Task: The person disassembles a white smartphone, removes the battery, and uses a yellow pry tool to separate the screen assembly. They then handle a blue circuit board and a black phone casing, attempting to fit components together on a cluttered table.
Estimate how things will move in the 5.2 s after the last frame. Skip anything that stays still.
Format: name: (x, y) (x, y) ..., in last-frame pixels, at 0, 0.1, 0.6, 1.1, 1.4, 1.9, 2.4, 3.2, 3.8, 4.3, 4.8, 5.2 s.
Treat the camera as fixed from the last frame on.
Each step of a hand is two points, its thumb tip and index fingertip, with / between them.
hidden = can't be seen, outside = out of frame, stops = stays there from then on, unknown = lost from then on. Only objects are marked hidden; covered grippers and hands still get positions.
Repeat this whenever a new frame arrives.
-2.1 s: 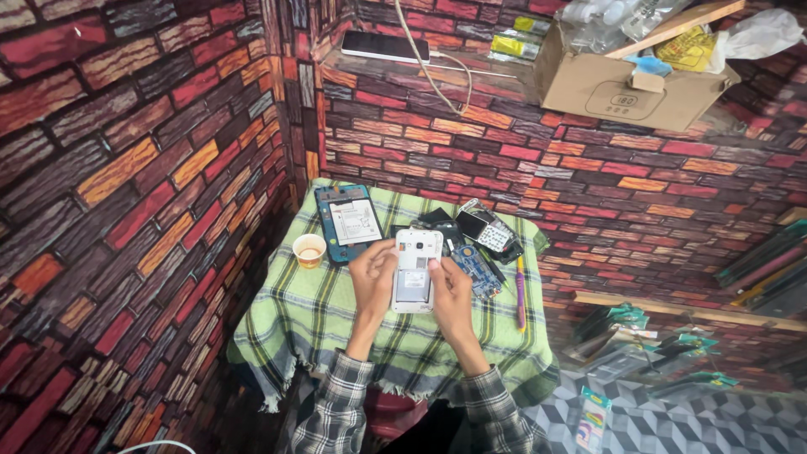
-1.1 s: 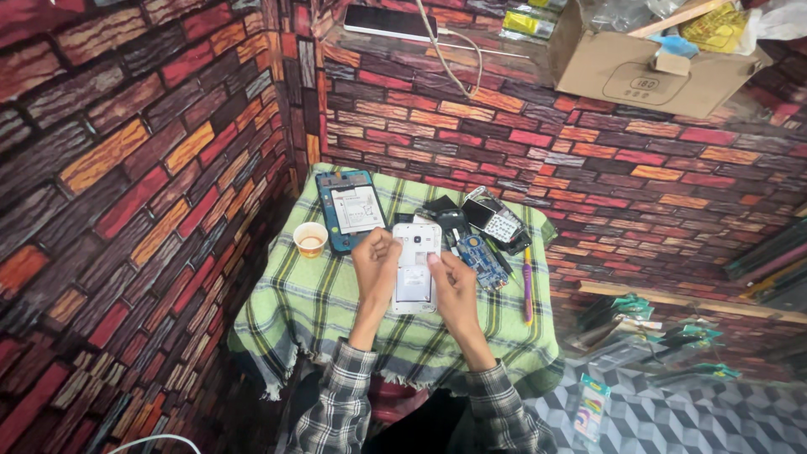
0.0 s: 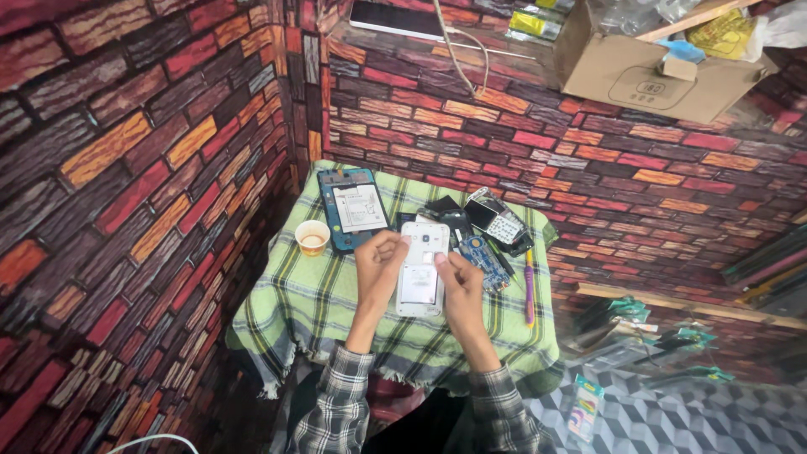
left hand: (407, 242)/(408, 246) (403, 241)/(410, 244) (408, 243)/(403, 252) (401, 245)/(406, 250) (408, 243)/(406, 254) (402, 249)/(410, 252) (410, 261)/(400, 262) (410, 250)/(414, 252) (406, 253)/(417, 255) (428, 268)/(432, 264) (419, 253)/(426, 241) (406, 244)/(409, 231)

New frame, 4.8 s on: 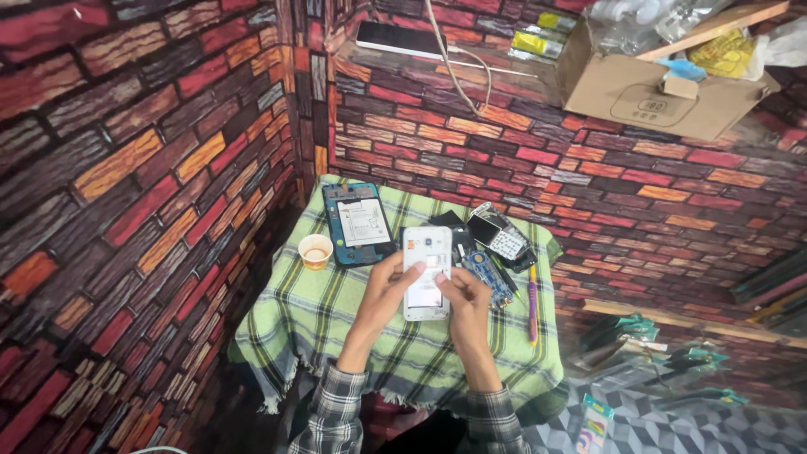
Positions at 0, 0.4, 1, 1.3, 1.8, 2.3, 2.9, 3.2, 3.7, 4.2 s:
white smartphone: (426, 272) (420, 272) (431, 299) (428, 305) (422, 310) stops
black phone battery: (408, 238) (408, 238) (408, 238) (408, 238) (408, 238) (408, 238) (408, 238) (408, 238) (408, 237) (418, 222)
left hand: (421, 268)/(427, 256) (407, 259)/(411, 246) (402, 294)/(399, 272) (402, 304)/(394, 286) (399, 311)/(387, 290) (398, 324)/(390, 294) (394, 330)/(390, 312) (393, 331)/(397, 317) (390, 330)/(394, 319) (397, 333)/(397, 319)
right hand: (439, 279)/(433, 272) (432, 283)/(427, 282) (447, 292)/(445, 286) (438, 300)/(442, 283) (418, 345)/(428, 291) (422, 343)/(424, 299) (428, 337)/(435, 303) (429, 338)/(434, 302) (404, 257)/(397, 224) (404, 229)/(413, 216)

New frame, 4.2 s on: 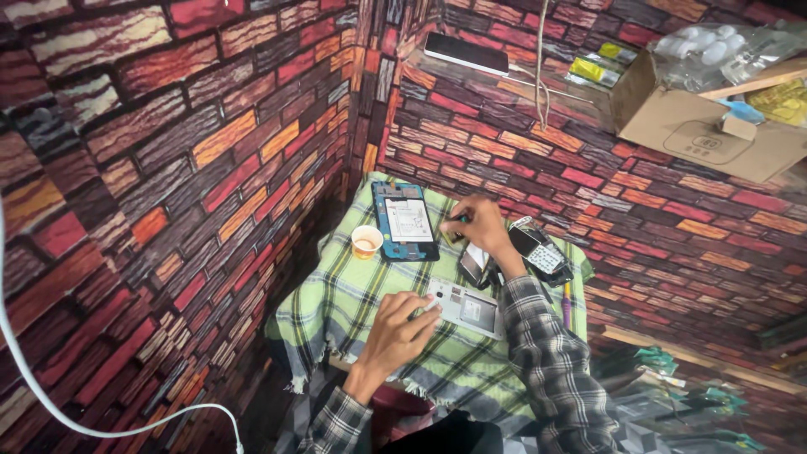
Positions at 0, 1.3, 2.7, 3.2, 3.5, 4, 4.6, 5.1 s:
black phone battery: (459, 224) (501, 302) (516, 313) (512, 310) (499, 313) (493, 311) (476, 310) (476, 308)
right hand: (446, 229)/(455, 218) (505, 298)/(486, 284) (513, 334)/(506, 293) (507, 323)/(502, 308) (499, 322)/(491, 306) (498, 317)/(496, 302) (479, 340)/(476, 323) (486, 332)/(477, 320)

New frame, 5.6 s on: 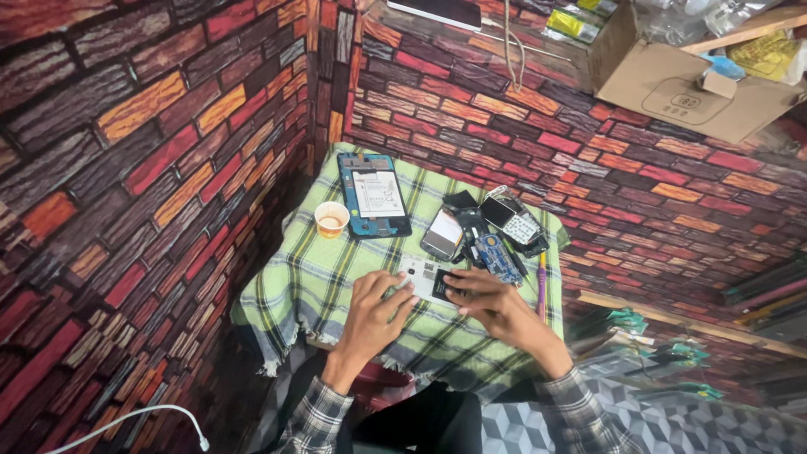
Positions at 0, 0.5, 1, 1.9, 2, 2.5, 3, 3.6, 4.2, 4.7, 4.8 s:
white smartphone: (436, 281) (437, 281) (437, 280) (439, 287) (438, 289) (440, 289) (442, 282) (426, 196) (374, 181) stops
black phone battery: (448, 285) (446, 284) (452, 284) (451, 289) (450, 289) (451, 292) (452, 295) (427, 201) (372, 183) stops
left hand: (414, 301)/(412, 288) (413, 301)/(413, 289) (414, 302)/(413, 289) (416, 302)/(411, 294) (416, 301)/(409, 296) (415, 305)/(410, 295) (414, 273)/(413, 261) (417, 265)/(410, 273) (422, 274)/(416, 275) (421, 272)/(413, 278) (422, 273)/(414, 281)
right hand: (463, 313)/(445, 295) (458, 320)/(443, 291) (461, 311)/(466, 290) (443, 294)/(447, 270) (441, 293)/(444, 259) (440, 294)/(443, 264) (450, 285)/(449, 269) (428, 195)/(426, 191) (372, 175)/(389, 171) (386, 172)/(399, 166) (414, 190)/(424, 184)

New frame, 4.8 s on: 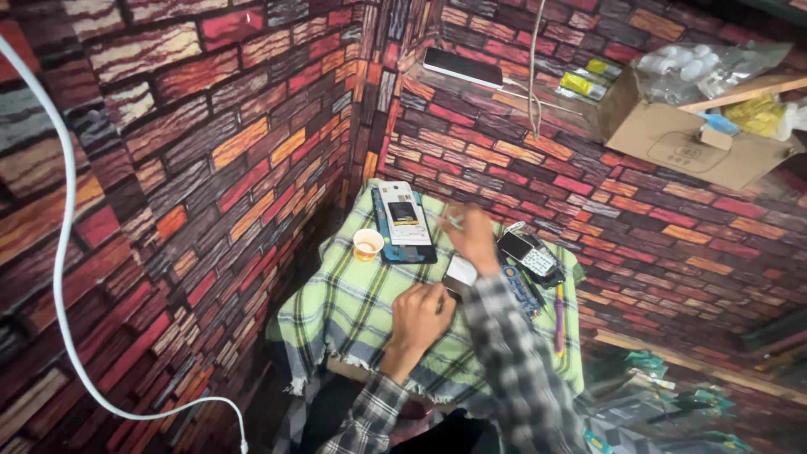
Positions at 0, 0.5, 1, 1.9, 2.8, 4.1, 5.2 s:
blue circuit board: (523, 289) (516, 285) (518, 283) (505, 274) (501, 277) (508, 283) (509, 287)
black phone casing: (490, 256) (490, 256) (490, 256) (490, 256) (490, 256) (486, 250) (407, 366)
left hand: (447, 293)/(439, 300) (472, 301)/(447, 273) (443, 303)/(430, 272) (458, 370)/(450, 349) (469, 351)/(456, 346) (485, 256)/(480, 236) (392, 374)/(388, 335)
right hand: (439, 220)/(448, 214) (504, 311)/(516, 293) (511, 305)/(518, 291) (496, 300)/(503, 279) (498, 302)/(507, 278) (505, 307)/(519, 279) (499, 305)/(514, 281)

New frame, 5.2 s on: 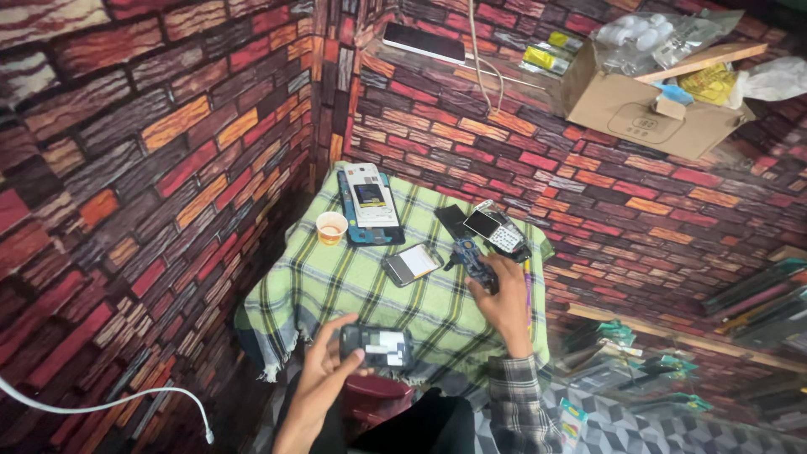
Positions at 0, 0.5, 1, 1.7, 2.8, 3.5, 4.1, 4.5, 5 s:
phone screen assembly with white panel: (411, 264) (407, 268) (399, 262) (430, 258) (431, 288) (431, 286) (419, 279) stops
blue circuit board: (475, 262) (474, 259) (474, 259) (474, 259) (474, 259) (474, 257) (507, 265) (474, 280) hidden
black phone casing: (376, 346) (370, 362) (379, 334) (384, 300) (431, 232) stops
left hand: (362, 354)/(357, 316) (365, 385)/(349, 334) (378, 361)/(358, 312) (386, 323)/(372, 276) (428, 238)/(420, 217) (418, 308)/(416, 265) (410, 303)/(404, 263) stops
right hand: (469, 282)/(483, 258) (409, 291)/(402, 249) (383, 277)/(396, 247) (428, 277)/(433, 246) (439, 293)/(448, 271) (470, 273)/(481, 254) (522, 273)/(525, 270) (466, 301)/(480, 295) (458, 275)/(454, 265)

